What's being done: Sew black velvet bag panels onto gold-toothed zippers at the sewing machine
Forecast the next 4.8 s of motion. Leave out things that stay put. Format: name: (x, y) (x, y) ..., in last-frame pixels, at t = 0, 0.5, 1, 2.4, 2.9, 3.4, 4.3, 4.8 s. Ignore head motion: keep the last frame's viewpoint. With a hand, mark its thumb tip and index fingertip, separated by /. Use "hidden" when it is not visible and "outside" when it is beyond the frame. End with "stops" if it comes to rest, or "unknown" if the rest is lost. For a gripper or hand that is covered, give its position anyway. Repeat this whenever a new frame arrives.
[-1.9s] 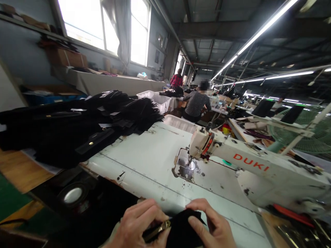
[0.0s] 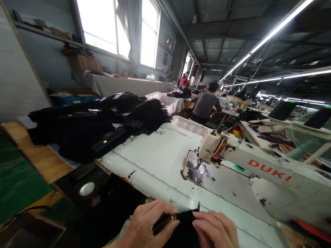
black velvet bag panel: (184, 233) (188, 234) (190, 235) (188, 222) (173, 245) (167, 241) (180, 212) (184, 196)
black zipper with gold teeth: (168, 220) (169, 224) (169, 226) (186, 209) (193, 230) (185, 222) (186, 194) (187, 178)
left hand: (173, 215)/(176, 217) (170, 221)/(176, 223) (170, 222)/(177, 227) (185, 204)/(185, 202) (189, 231)/(197, 205) (184, 224)/(189, 212) (173, 179)/(168, 183) (175, 165)/(169, 170)

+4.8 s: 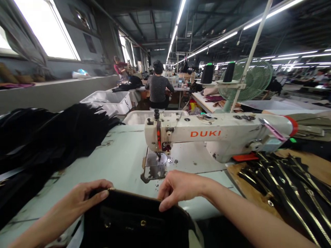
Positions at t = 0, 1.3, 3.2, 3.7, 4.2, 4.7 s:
black velvet bag panel: (132, 223) (136, 217) (130, 221) (129, 223) (134, 217) (136, 213)
black zipper with gold teeth: (134, 195) (137, 190) (145, 182) (140, 187) (139, 190) (140, 187)
left hand: (114, 189)/(114, 196) (116, 186)/(116, 191) (140, 186)/(138, 190) (139, 193)/(137, 196) (134, 199)/(136, 198) (135, 192)/(136, 196)
right hand: (156, 222)/(160, 212) (159, 206)/(166, 200) unknown

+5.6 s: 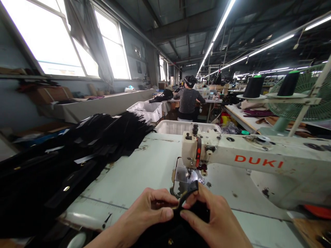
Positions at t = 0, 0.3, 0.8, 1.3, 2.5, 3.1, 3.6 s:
black velvet bag panel: (173, 233) (174, 232) (178, 230) (181, 236) outside outside outside
black zipper with gold teeth: (179, 203) (179, 201) (181, 203) (183, 198) (179, 233) (172, 232) (190, 236)
left hand: (176, 213)/(179, 213) (178, 208)/(177, 209) (178, 210)/(177, 214) (178, 207)/(177, 207) outside outside/(180, 245) outside/(187, 220)
right hand: (184, 213)/(185, 208) (186, 212)/(187, 206) (189, 214)/(188, 206) (188, 207)/(193, 197) (175, 216)/(178, 227) (168, 219)/(179, 212) (182, 217)/(184, 220)

